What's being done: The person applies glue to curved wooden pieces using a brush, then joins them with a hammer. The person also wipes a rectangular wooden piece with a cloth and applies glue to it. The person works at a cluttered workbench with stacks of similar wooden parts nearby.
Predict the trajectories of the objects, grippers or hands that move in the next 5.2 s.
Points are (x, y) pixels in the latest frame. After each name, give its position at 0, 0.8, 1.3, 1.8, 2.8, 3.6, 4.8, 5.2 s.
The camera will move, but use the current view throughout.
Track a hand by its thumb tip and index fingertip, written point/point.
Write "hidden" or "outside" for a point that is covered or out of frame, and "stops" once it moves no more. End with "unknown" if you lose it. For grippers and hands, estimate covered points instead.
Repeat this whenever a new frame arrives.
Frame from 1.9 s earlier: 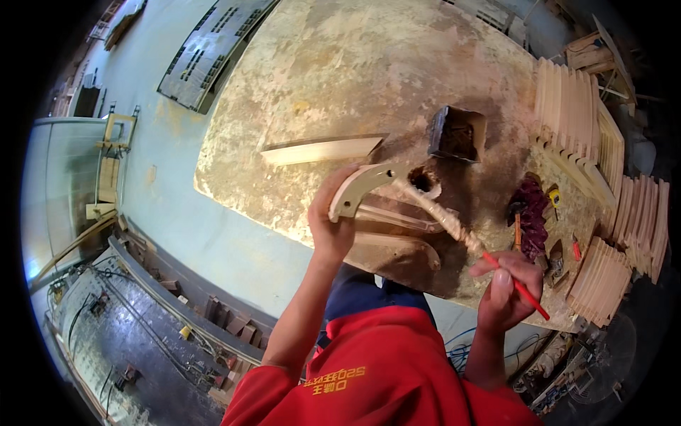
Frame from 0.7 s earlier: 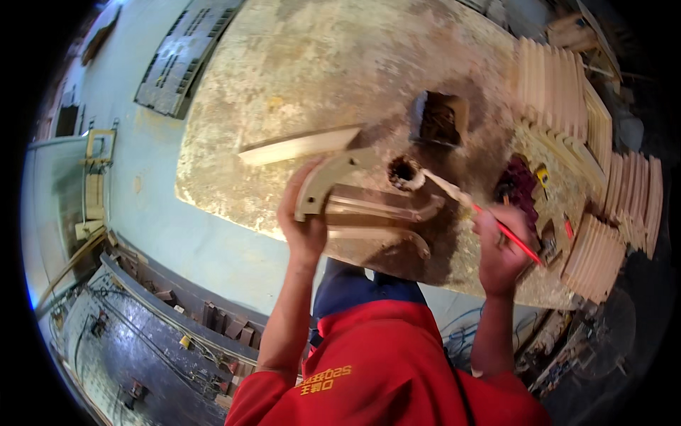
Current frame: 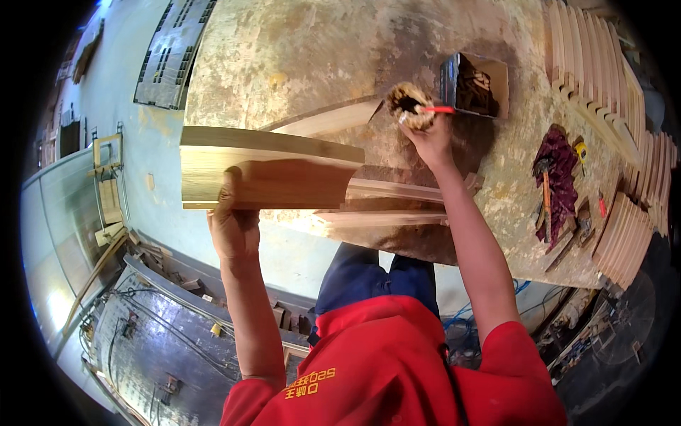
wide curved wooden panel with dowel holes: (271, 168) (309, 284) (286, 282) (266, 234) (528, 281) (495, 264) (485, 276) (485, 280)
red-handled glue brush: (434, 110) (429, 221) (392, 194) (406, 66) (399, 65) stops
purple glue cup: (410, 106) (424, 171) (401, 154) (416, 66) (403, 66) stops
hook-ended wooden rail: (394, 192) (394, 192) (394, 192) (394, 192) (394, 192) (394, 192) (394, 192) (400, 176)
left hand: (227, 179)/(228, 165) (294, 277)/(280, 255) (283, 282)/(273, 269) (261, 245)/(249, 228) (486, 260)/(490, 235) (460, 234)/(464, 216) (452, 238)/(461, 226) (388, 198)/(400, 172)
right hand: (403, 125)/(419, 107) (452, 235)/(455, 215) (407, 131)/(394, 121) (404, 88)/(421, 64) (481, 253)/(491, 232) (468, 248)/(478, 232) (514, 254)/(524, 244) (518, 261)/(528, 250)

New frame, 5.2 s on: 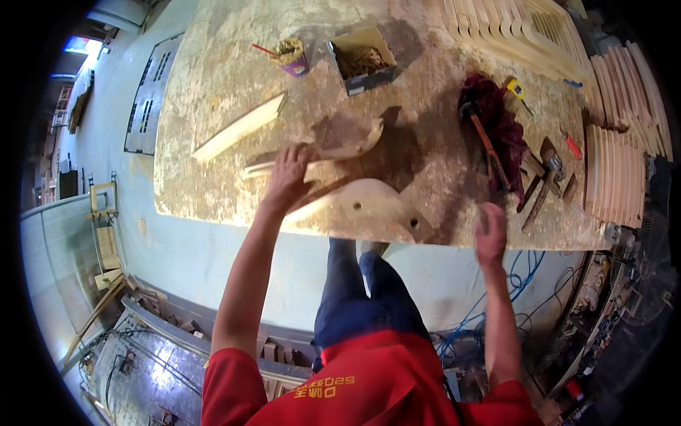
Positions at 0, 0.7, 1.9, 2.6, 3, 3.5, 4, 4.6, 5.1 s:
hook-ended wooden rail: (319, 157) (200, 138) (299, 202) (302, 203) (295, 208) (314, 203) (305, 202) (307, 205) (313, 192)
wooden mallet: (539, 197) (560, 200) (533, 220) (436, 211) (414, 179) (460, 240) (602, 201) (630, 263) (409, 187)
left hand: (312, 179)/(315, 150) (197, 178)/(219, 142) (294, 213)/(286, 166) (305, 215)/(296, 176) (304, 219)/(291, 175) (309, 213)/(296, 174) (310, 210)/(296, 172) stops
right hand: (479, 223)/(484, 207) (533, 225)/(531, 229) (509, 312)/(529, 260) (478, 273)/(503, 246) (475, 282)/(496, 244) (473, 283)/(497, 257) (499, 282)/(514, 243) (517, 293)/(514, 257) (466, 244)/(489, 221)

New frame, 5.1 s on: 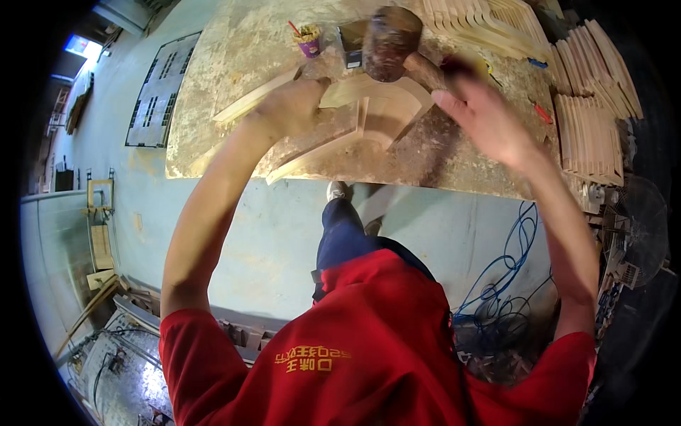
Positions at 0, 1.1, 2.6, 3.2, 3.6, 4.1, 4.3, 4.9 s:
wide curved wooden panel with dowel holes: (385, 119) (385, 119) (326, 100) (337, 110) (312, 121) (318, 118) (329, 116) (325, 116)
hook-ended wooden rail: (338, 93) (331, 99) (250, 153) (264, 170) (275, 186) (281, 181) (279, 179) (285, 193)
hook-ended wooden rail: (316, 153) (316, 153) (381, 174) (414, 172) (416, 163) (413, 141) (418, 155) (426, 188)
wooden mallet: (402, 53) (505, 16) (451, 134) stops
maroon cloth: (460, 68) (460, 68) (460, 68) (418, 49) (343, 59) (357, 78) (345, 85) (310, 109)
left hand: (332, 118)/(323, 97) (324, 120)/(315, 101) (254, 150)/(258, 161) (266, 154)/(283, 157) (275, 168)/(291, 169) (279, 162)/(294, 164) (276, 165)/(292, 165) (282, 170)/(296, 168)
right hand: (442, 91)/(456, 93) (488, 106)/(497, 118) (460, 141)/(469, 133) (426, 92)/(422, 80) (318, 102)/(312, 91) (355, 122)/(351, 115) (435, 108)/(431, 101) (286, 133)/(280, 130)

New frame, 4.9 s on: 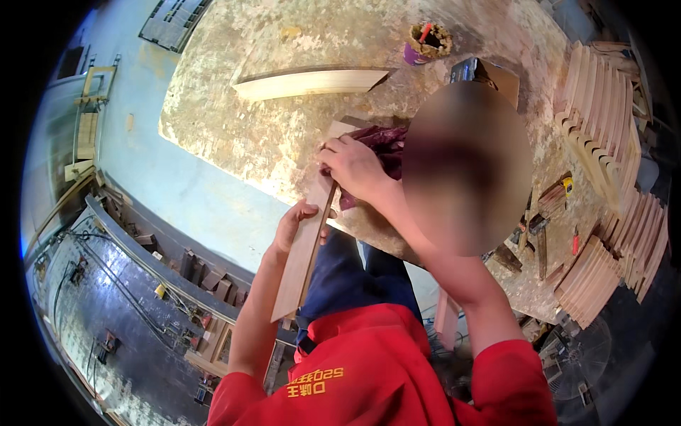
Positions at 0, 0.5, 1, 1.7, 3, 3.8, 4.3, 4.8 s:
wide curved wooden panel with dowel holes: (394, 167) (392, 166) (393, 163) (255, 134) (261, 273) (239, 263) (289, 207) (326, 189)
red-handled glue brush: (426, 33) (426, 33) (426, 33) (426, 33) (426, 33) (426, 33) (499, 195) (534, 226)
hook-ended wooden rail: (306, 234) (318, 229) (308, 203) (261, 228) (157, 263) (165, 307) (192, 229) (313, 186)
hook-ended wooden rail: (447, 317) (454, 294) (429, 244) (356, 138) (397, 253) (378, 194) (395, 176) (433, 187)
maroon cloth: (383, 151) (470, 164) (526, 177) stops
left hand: (313, 205)/(328, 202) (319, 209)/(327, 203) (323, 209)/(314, 196) (270, 222)/(262, 223) (178, 260)/(209, 243) (191, 287)/(169, 276) (213, 228)/(192, 201) (273, 213)/(263, 187)
right hand: (336, 165)/(331, 157) (523, 209)/(525, 196) (485, 210)/(494, 195) (420, 128)/(430, 115) (394, 227)/(405, 200) (470, 226)/(479, 219) (494, 194)/(497, 193) (531, 226)/(530, 220)

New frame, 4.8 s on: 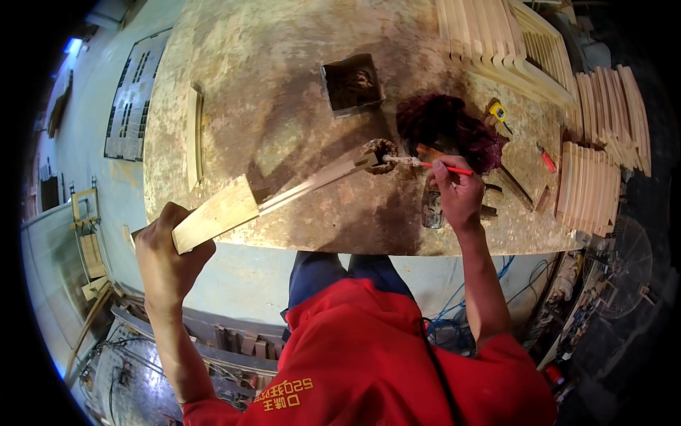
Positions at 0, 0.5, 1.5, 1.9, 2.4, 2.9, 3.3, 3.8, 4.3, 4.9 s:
wide curved wooden panel with dowel holes: (216, 215) (228, 198) (209, 203) stops
red-handled glue brush: (428, 165) (428, 168) (433, 164) (426, 155) (431, 164) (427, 158) (440, 160) (426, 177) (387, 203) (403, 185)
hook-ended wooden rail: (213, 216) (200, 215) (205, 240) (205, 251) (206, 254) (207, 265) (210, 269) stops
hook-ended wooden rail: (316, 183) (312, 175) (314, 176) (314, 177) (319, 174) stops
left hand: (200, 239)/(185, 225) (194, 233)/(180, 217) (199, 243)/(182, 223) (203, 244)/(181, 232) (202, 243)/(183, 233) (208, 247)/(185, 237) (208, 250)/(186, 239) (210, 248)/(189, 240) stops
right hand: (435, 167)/(435, 163) (435, 173)/(433, 172) (457, 161)/(453, 165) (432, 154)/(430, 153) (448, 166)/(445, 169) (447, 156)/(443, 162) (457, 161)/(452, 169) (430, 194)/(432, 190) (390, 221)/(393, 213) (401, 209)/(406, 201)

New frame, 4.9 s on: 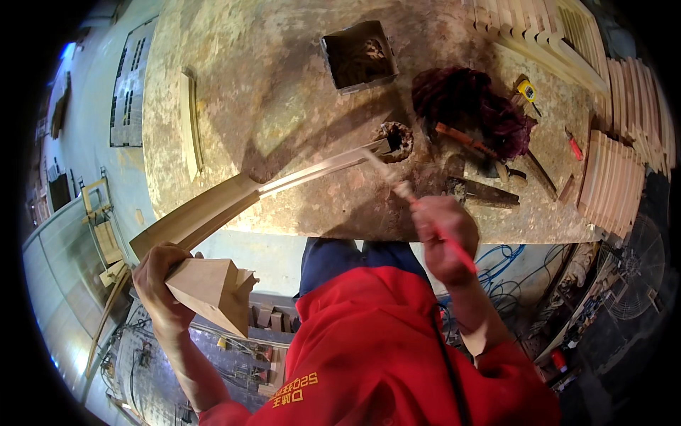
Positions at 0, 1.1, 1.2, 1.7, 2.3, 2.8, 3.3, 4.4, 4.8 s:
wide curved wooden panel with dowel holes: (200, 216) (221, 226) (232, 248) (242, 307) (188, 228) (202, 226) (217, 228) (226, 219) (231, 213)
red-handled glue brush: (415, 202) (443, 150) (443, 150) (443, 150) (443, 150) (406, 160) (471, 155) (460, 155) (466, 161)
hook-ended wooden rail: (210, 292) (131, 259) (122, 253) (238, 266) (285, 118) (287, 162) (310, 176) (319, 173) (325, 169)
hook-ended wooden rail: (321, 167) (241, 110) (211, 129) (113, 158) (75, 247) (162, 263) (200, 274) (202, 272) (208, 268)
left hand: (203, 261)/(181, 262) (187, 293)/(162, 272) (220, 318)/(179, 284) (122, 226)/(122, 191) (114, 231)/(108, 231) (159, 254)/(147, 249) (189, 254)/(177, 253) (193, 243)/(181, 246) (198, 241)/(184, 240)
right hand: (413, 216)/(420, 208) (200, 327)/(196, 258) (156, 332)/(144, 271) (283, 383)/(251, 351) (426, 178)/(437, 169) (403, 151)/(405, 148) (492, 155)/(488, 151) (488, 147)/(482, 154) (497, 153)/(490, 160)

